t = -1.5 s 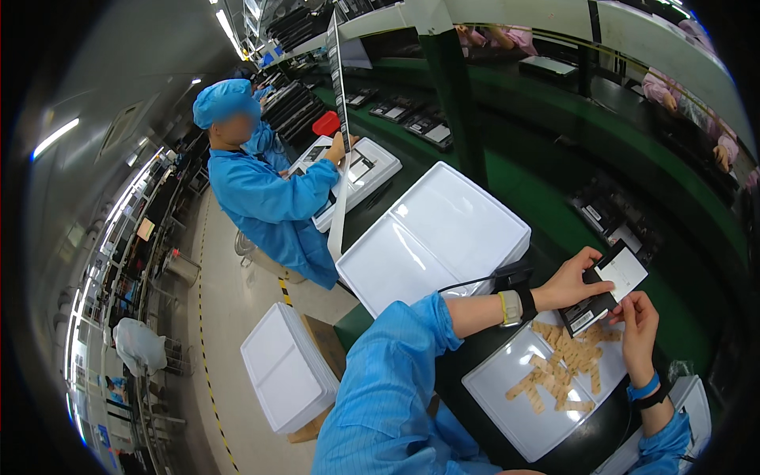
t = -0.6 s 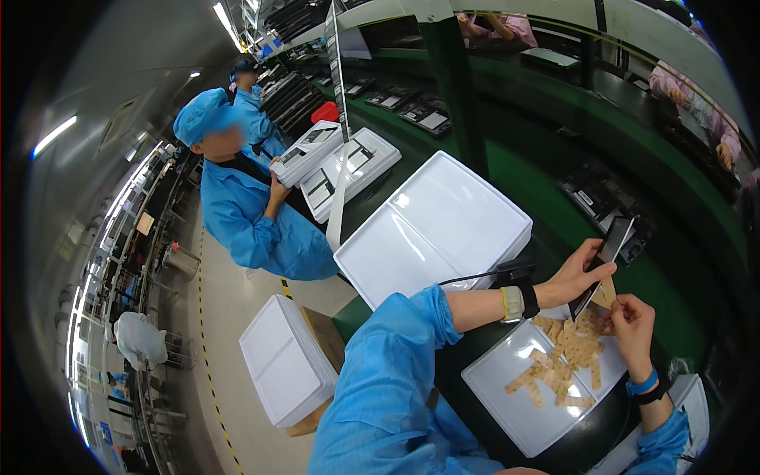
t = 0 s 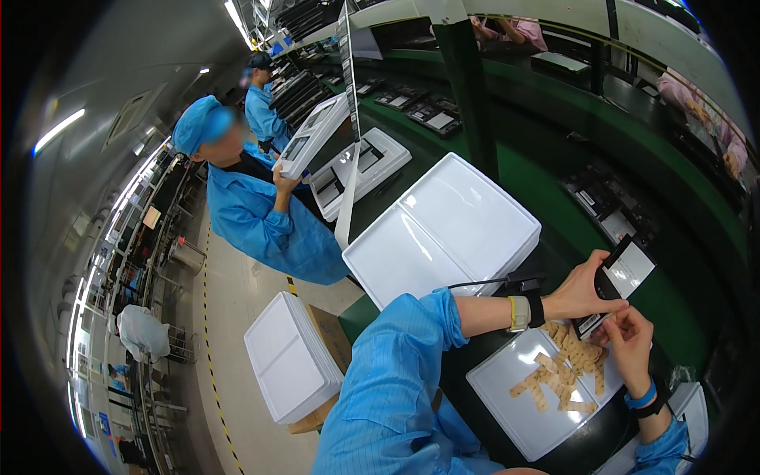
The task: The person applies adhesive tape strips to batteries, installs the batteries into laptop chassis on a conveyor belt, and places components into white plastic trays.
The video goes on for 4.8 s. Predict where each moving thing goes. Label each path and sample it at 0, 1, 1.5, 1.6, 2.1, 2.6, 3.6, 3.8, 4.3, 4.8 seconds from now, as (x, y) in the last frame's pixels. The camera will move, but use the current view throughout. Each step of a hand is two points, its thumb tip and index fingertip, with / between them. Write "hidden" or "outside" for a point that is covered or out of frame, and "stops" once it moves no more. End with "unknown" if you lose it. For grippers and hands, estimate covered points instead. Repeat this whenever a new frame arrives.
flat black battery with white label: (613, 285) (609, 256) (620, 267) (616, 264) (586, 246) (649, 294) (714, 311) (714, 311) (685, 302) (681, 299)
open black laptop chassis: hidden (724, 354) (724, 354) (724, 354) (724, 354) (708, 345) (684, 299) (685, 299) (685, 299) (679, 293)
tan tape backing strip: hidden hidden (589, 323) (590, 315) (585, 354) (585, 354) hidden hidden hidden hidden
left hand: (621, 304)/(608, 251) (597, 241)/(603, 244) (608, 261)/(602, 247) (601, 247)/(606, 249) (561, 210)/(585, 225) (627, 255)/(631, 257) (666, 312)/(669, 282) (665, 310)/(675, 294) (656, 277)/(663, 256) (636, 295)/(662, 245)
right hand: (607, 319)/(610, 322) (607, 321)/(605, 316) (596, 323)/(597, 327) (607, 318)/(605, 322) (652, 332)/(650, 326) (718, 364)/(725, 369) (726, 308)/(738, 296) (720, 307)/(731, 299) (689, 294)/(698, 285) (676, 306)/(694, 277)

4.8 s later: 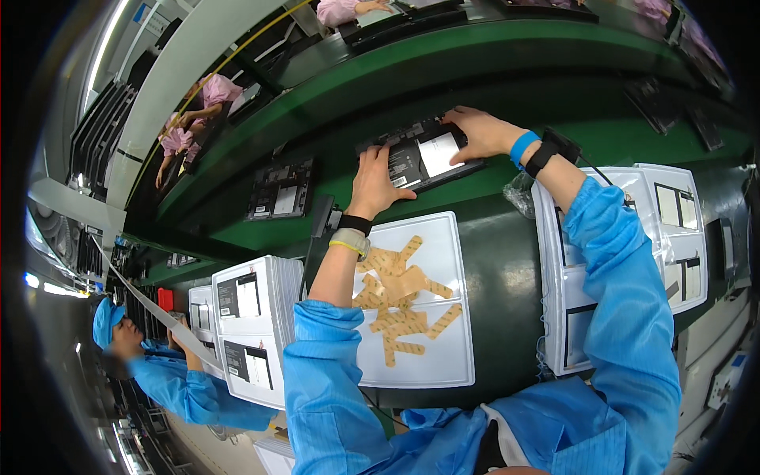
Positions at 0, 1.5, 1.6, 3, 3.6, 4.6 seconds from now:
flat black battery with white label: (424, 160) (409, 160) (404, 162) (355, 181) stops
flat black battery with white label: (239, 297) (241, 299) (240, 302) (354, 241) (365, 258) (316, 262)
open black laptop chassis: (422, 157) (397, 158) (392, 160) (356, 173) stops
left hand: (411, 194)/(388, 141) (247, 309)/(235, 275) (248, 314)/(235, 278) (355, 231)/(335, 227) (382, 243)/(357, 213) (311, 247)/(310, 230)
right hand: (455, 155)/(445, 119) (436, 173)/(446, 166) (433, 173)/(444, 166) (380, 227)/(373, 219) (382, 234)/(374, 226) (379, 270)/(371, 264)

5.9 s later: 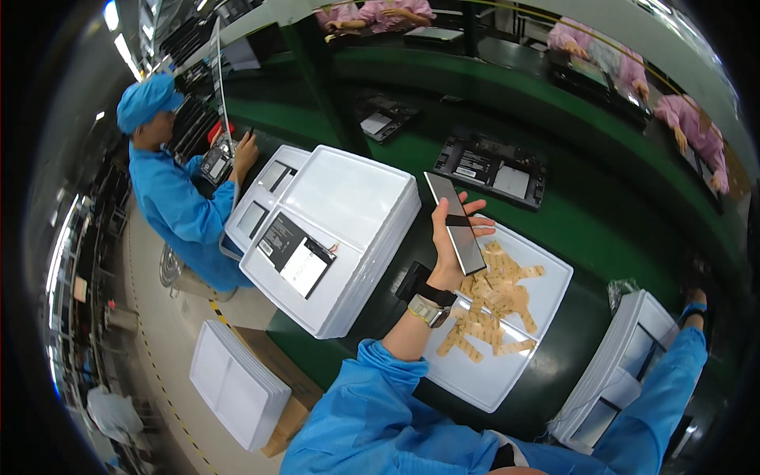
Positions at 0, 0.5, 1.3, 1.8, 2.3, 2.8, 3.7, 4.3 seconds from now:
flat black battery with white label: (456, 222) (455, 220) (547, 225) (625, 217) (572, 209) (567, 212) (560, 211) (548, 207)
open black laptop chassis: (693, 283) (659, 231) (601, 224) (583, 215) (580, 212) (569, 207) (559, 204) (546, 201)
left hand: (438, 194)/(467, 191) (447, 192)/(468, 193) (555, 246)/(546, 178) (583, 246)/(578, 216) (571, 226)/(576, 213) (548, 228)/(558, 176) (550, 230)/(543, 175) (553, 228)/(557, 187)
right hand: (693, 284)/(690, 285) (666, 226)/(664, 220) (605, 195)/(589, 180) (654, 224)/(660, 210) (600, 220)/(608, 201) (598, 222)/(603, 203) (582, 244)/(593, 198) (572, 236)/(574, 198)

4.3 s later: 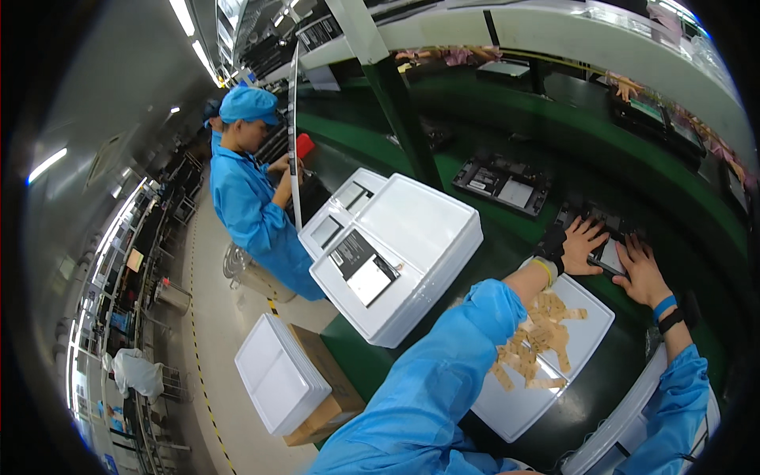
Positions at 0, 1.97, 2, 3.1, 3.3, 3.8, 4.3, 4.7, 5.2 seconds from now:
flat black battery with white label: (597, 249) (550, 211) stops
flat black battery with white label: (362, 268) (558, 279) (567, 275) (579, 264) (581, 263) (589, 272) (582, 266) (557, 243) (570, 256)
open black laptop chassis: (597, 243) (565, 211) stops
left hand: (600, 270)/(607, 229) (566, 266)/(556, 224) (574, 260)/(564, 222) (586, 239)/(568, 228) (600, 253)/(575, 228) (603, 255)/(589, 232) (607, 264)/(583, 231) (564, 220)/(558, 216) (588, 246)/(569, 220)
right hand: (616, 279)/(622, 241) (589, 272)/(585, 271) (597, 266)/(590, 266) (613, 257)/(609, 249) (615, 257)/(612, 249) (616, 262)/(610, 258) (610, 266)/(608, 260) (606, 264)/(603, 254) (581, 278)/(579, 276)

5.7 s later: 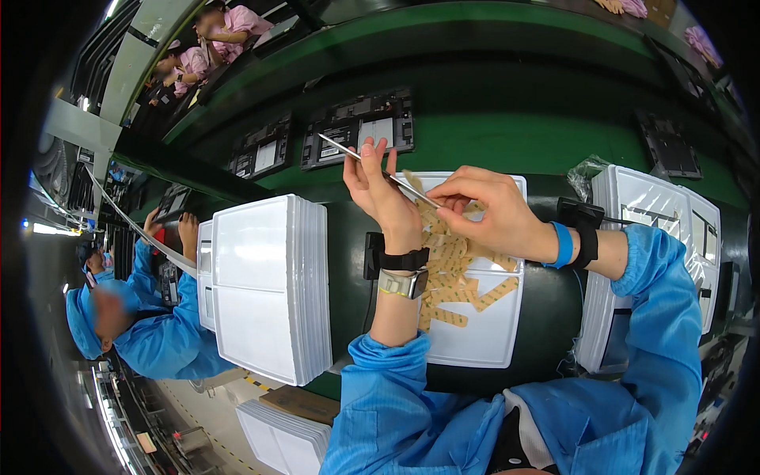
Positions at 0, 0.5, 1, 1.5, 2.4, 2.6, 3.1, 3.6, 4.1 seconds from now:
flat black battery with white label: (380, 172) (374, 174) (322, 194) (370, 172) (546, 114) (595, 100) (577, 108) (526, 126) (505, 125)
open black laptop chassis: (669, 145) (669, 145) (669, 145) (674, 152) (567, 125) (567, 125) (567, 125) (546, 122) (508, 118)
left hand: (358, 147)/(360, 141) (342, 150)/(363, 131) (281, 189)/(321, 153) (331, 156)/(372, 131) (526, 130)/(486, 62) (551, 125)/(519, 53) (515, 121)/(514, 111) (491, 154)/(472, 92) (476, 156)/(456, 97)
right hand: (448, 204)/(437, 194) (452, 190)/(445, 181) (480, 248)/(473, 238) (698, 152)/(707, 146) (554, 66)/(542, 58) (585, 83)/(575, 53) (574, 94)/(573, 75) (536, 117)/(534, 97) (534, 150)/(518, 92)

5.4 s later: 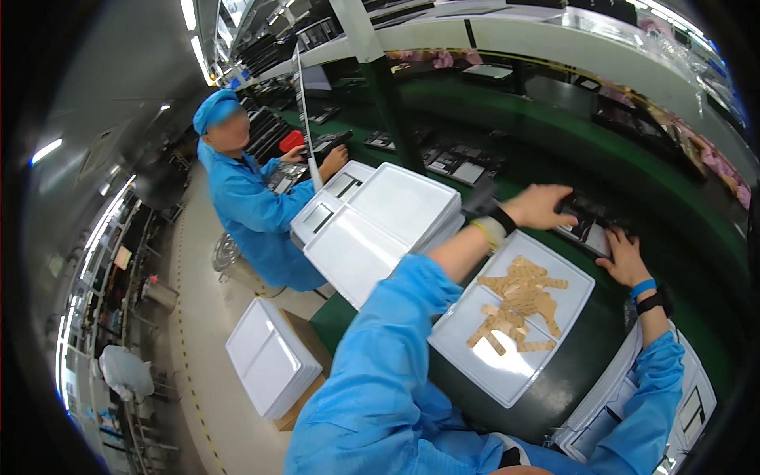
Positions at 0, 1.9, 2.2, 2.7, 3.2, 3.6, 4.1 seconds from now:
flat black battery with white label: (588, 232) (541, 212) stops
flat black battery with white label: hidden (339, 261) (339, 261) (350, 254) (466, 228) (545, 250) (547, 256)
open black laptop chassis: (590, 226) (544, 203) stops
white plastic two-compartment tray: (378, 232) (257, 361) (272, 346) stops
left hand: (568, 218)/(563, 183) (239, 379)/(238, 380) (260, 288)/(252, 273) (357, 276)/(355, 242) (465, 203)/(454, 168) (556, 223)/(544, 210) (553, 225)/(545, 223)
right hand: (600, 260)/(606, 226) (603, 244)/(600, 225) (596, 242)/(593, 224) (599, 240)/(596, 221) (602, 231)/(598, 218) (593, 239)/(593, 223) (577, 250)/(576, 244)

